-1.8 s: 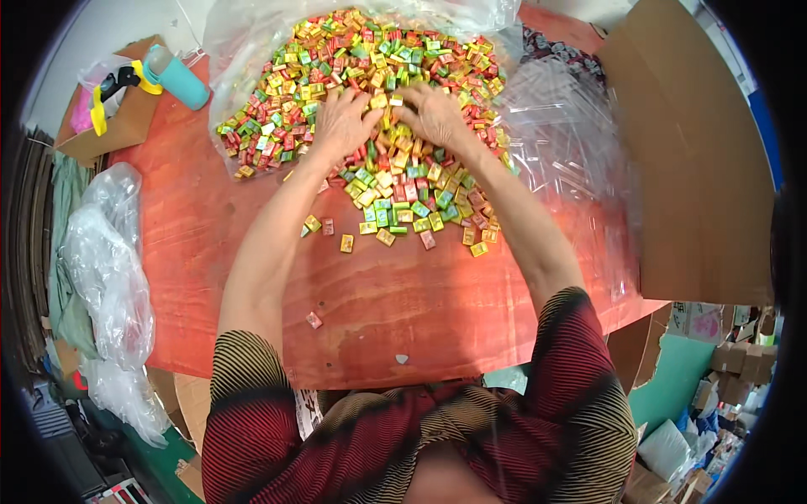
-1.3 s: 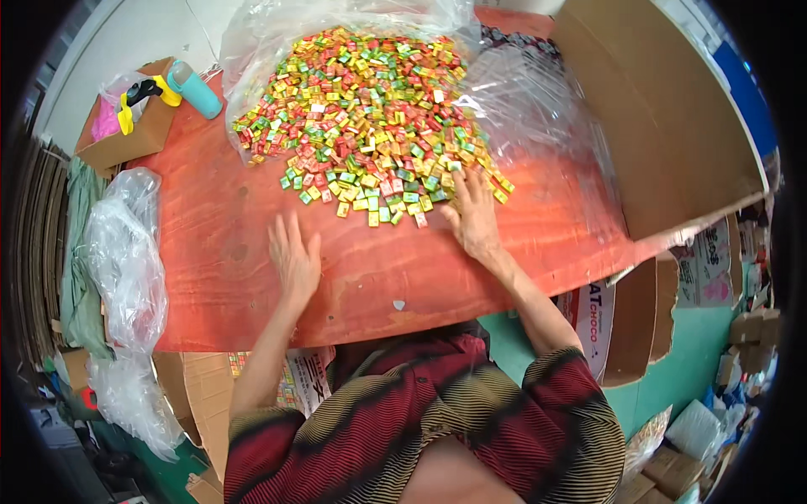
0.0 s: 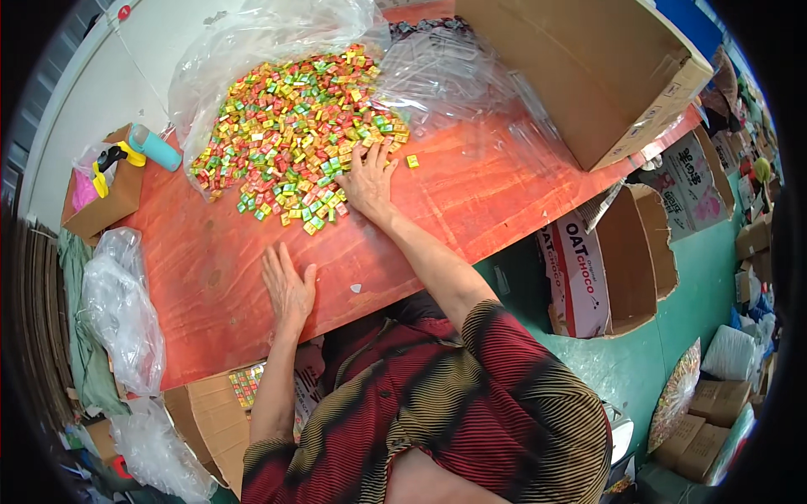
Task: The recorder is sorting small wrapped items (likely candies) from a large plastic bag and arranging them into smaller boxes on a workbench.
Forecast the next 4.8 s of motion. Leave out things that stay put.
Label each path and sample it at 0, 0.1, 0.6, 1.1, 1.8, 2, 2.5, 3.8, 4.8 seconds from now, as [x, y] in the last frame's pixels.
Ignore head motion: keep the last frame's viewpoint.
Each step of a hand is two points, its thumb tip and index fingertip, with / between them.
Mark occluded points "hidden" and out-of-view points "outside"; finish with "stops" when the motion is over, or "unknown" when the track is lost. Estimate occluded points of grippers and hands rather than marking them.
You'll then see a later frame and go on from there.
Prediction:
small clear plastic tray: hidden hidden hidden [389, 218] [401, 221] [374, 228] [344, 269] [327, 277] [326, 283]
small clear plastic tray: hidden hidden hidden hidden hidden [432, 205] [417, 230] stops
left hand: [313, 265]/[281, 244] [322, 258]/[286, 235] [318, 217]/[290, 190] [327, 245]/[298, 219] [355, 259]/[337, 233] [404, 256]/[389, 226] [388, 257]/[382, 234] [346, 287]/[329, 266] [346, 290]/[318, 273]
right hand: [340, 179]/[364, 145] [342, 181]/[364, 147] [319, 192]/[333, 164] [395, 213]/[401, 207] [422, 233]/[410, 220] [440, 203]/[436, 185] [486, 166]/[499, 151] [512, 185]/[516, 175] [420, 235]/[411, 208]

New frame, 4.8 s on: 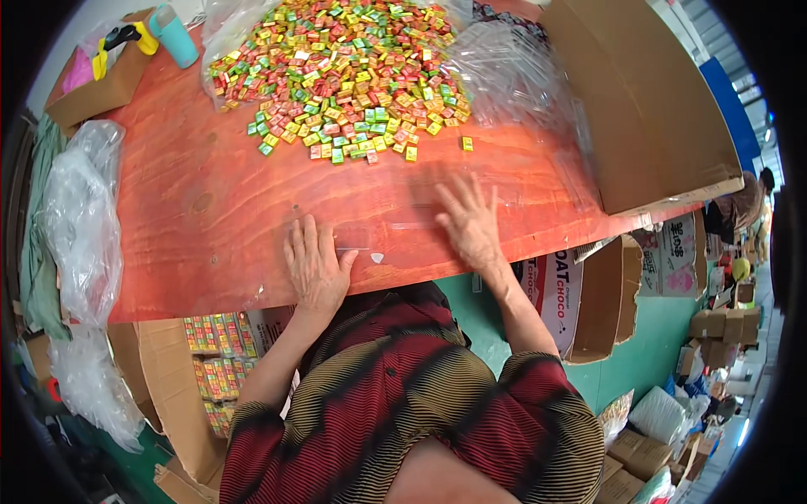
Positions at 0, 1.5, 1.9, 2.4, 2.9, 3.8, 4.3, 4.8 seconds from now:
row of wrapped candies: hidden hidden hidden hidden hidden hidden [312, 171] [331, 175]
left hand: [352, 253]/[328, 226] [335, 175]/[326, 159] [291, 178]/[281, 161] [314, 178]/[303, 159] [308, 192]/[298, 180] [315, 185]/[302, 168] [304, 193]/[294, 166] [330, 189]/[321, 169]
right hand: [445, 217]/[445, 188] [354, 148]/[358, 136] [294, 141]/[292, 138] [348, 144]/[343, 136] [293, 139]/[288, 134] [307, 152]/[303, 145] [334, 154]/[325, 144] [344, 178]/[334, 162]

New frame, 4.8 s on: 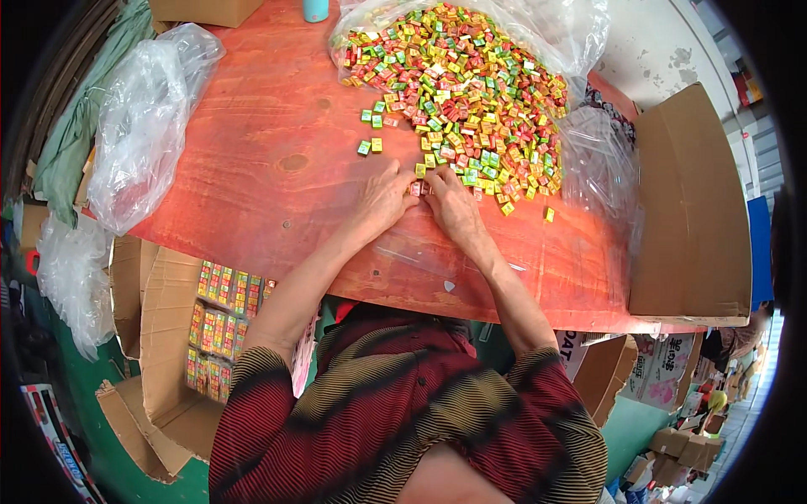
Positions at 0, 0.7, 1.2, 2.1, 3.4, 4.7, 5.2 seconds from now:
row of wrapped candies: [421, 189] [436, 199] stops
left hand: [415, 202]/[414, 180] [376, 171]/[374, 150] [406, 201]/[408, 186] [413, 212]/[428, 185] [426, 213]/[430, 188] [424, 212]/[427, 194] [417, 212]/[431, 193]
right hand: [431, 197]/[429, 179] [454, 214]/[455, 191] [448, 218]/[450, 191] [464, 216]/[464, 189] [455, 188]/[449, 176] [449, 223]/[454, 197] [448, 221]/[447, 198]

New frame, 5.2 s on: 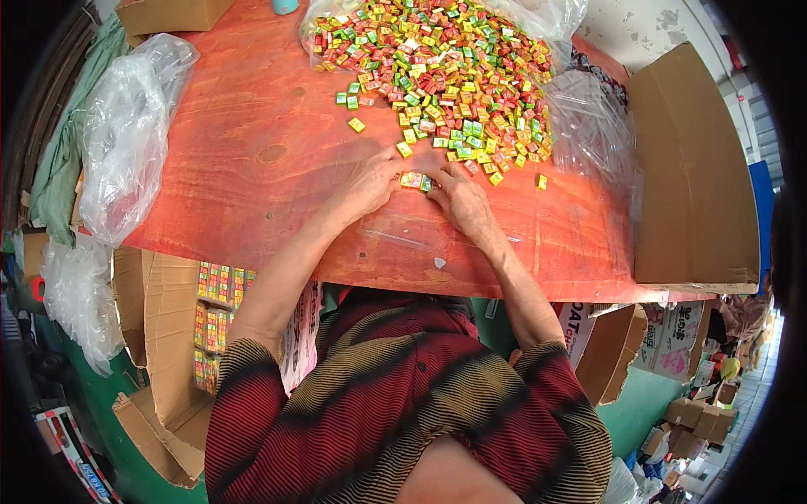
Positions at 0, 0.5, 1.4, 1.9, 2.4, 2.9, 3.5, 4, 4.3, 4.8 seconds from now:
small clear plastic tray: [403, 229] [403, 229] [400, 221] [390, 215] [289, 200] stops
small clear plastic tray: [485, 229] [485, 229] [488, 240] [489, 245] [441, 237] stops
row of wrapped candies: [419, 181] [418, 196] [400, 220] [390, 215] [287, 199] stops
left hand: [403, 190]/[416, 170] [405, 204]/[406, 184] [382, 218]/[381, 196] [417, 263]/[421, 222] [350, 199]/[342, 173] [411, 173]/[415, 155] [399, 187]/[400, 164] [418, 179]/[416, 163] [406, 181]/[409, 161] [433, 174]/[430, 154]
right hand: [436, 197]/[432, 173] [433, 210]/[431, 190] [439, 244]/[435, 229] [472, 258]/[477, 239] [464, 208]/[468, 191] [440, 163]/[439, 150] [415, 177]/[415, 167] [448, 143]/[447, 138] [454, 162]/[448, 149] [446, 183]/[451, 172]

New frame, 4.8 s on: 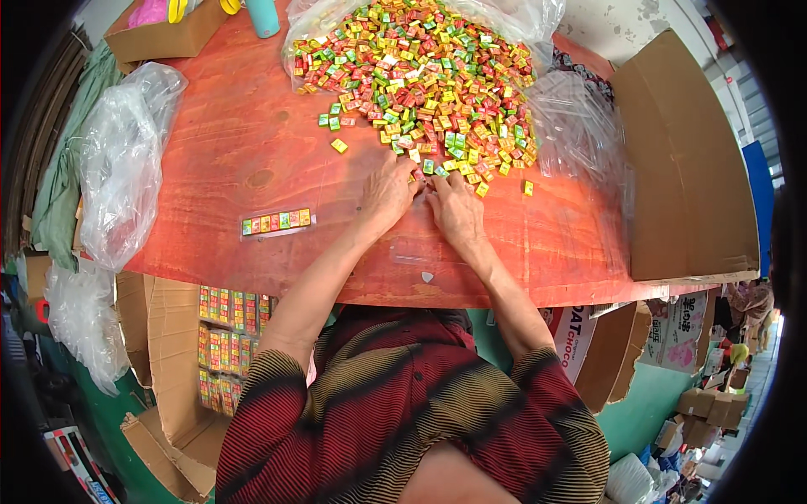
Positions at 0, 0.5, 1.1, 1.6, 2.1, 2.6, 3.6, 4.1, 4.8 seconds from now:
row of wrapped candies: [422, 184] [425, 198] [417, 204] [422, 201] [429, 203] stops
left hand: [420, 188]/[415, 169] [413, 207]/[415, 189] [403, 212]/[405, 196] [416, 214]/[418, 190] [418, 214]/[423, 195] [417, 216]/[421, 198] [416, 214]/[421, 196] stops
right hand: [432, 196]/[437, 184] [448, 207]/[450, 192] [433, 219]/[434, 203] [446, 214]/[445, 208] [469, 204]/[468, 187] [464, 215]/[467, 200] [495, 205]/[497, 197] [471, 218]/[477, 198] [450, 224]/[450, 200]

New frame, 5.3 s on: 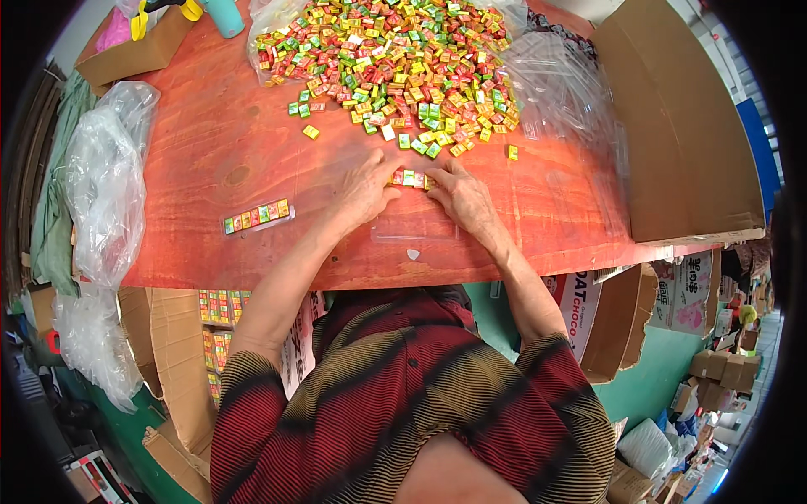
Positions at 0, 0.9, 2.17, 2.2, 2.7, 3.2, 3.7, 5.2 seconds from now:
small clear plastic tray: [258, 218] [258, 218] [258, 218] [258, 218] [258, 218] [258, 218] [222, 215] [221, 222]
small clear plastic tray: [414, 228] [406, 225] [402, 222] [401, 222] [393, 221] [321, 252] [244, 230] [257, 240]
small clear plastic tray: hidden [565, 197] [565, 197] [565, 197] [565, 197] [562, 198] [559, 198] [407, 235]
row of wrapped candies: [257, 217] [257, 217] [257, 217] [257, 217] [257, 217] [257, 217] [220, 214] [221, 221]
row of wrapped candies: [411, 179] [406, 223] [398, 219] [397, 219] [389, 219] [314, 224] [248, 229] [254, 239]
yellow wrapped candy: hidden [374, 222] [362, 211] [360, 209] [371, 153] [371, 153] [371, 153] hidden
left hand: [397, 189]/[403, 168] [380, 229]/[385, 206] [360, 211]/[361, 189] [358, 207]/[358, 186] [360, 158]/[355, 133] [353, 259]/[328, 216] [253, 223]/[237, 195] [358, 120]/[342, 101]
right hand: [434, 194]/[432, 174] [451, 242]/[446, 221] [439, 230]/[436, 219] [438, 230]/[435, 219] [419, 226]/[415, 211] [358, 271]/[343, 243] [544, 214]/[554, 205] [378, 154]/[377, 124]

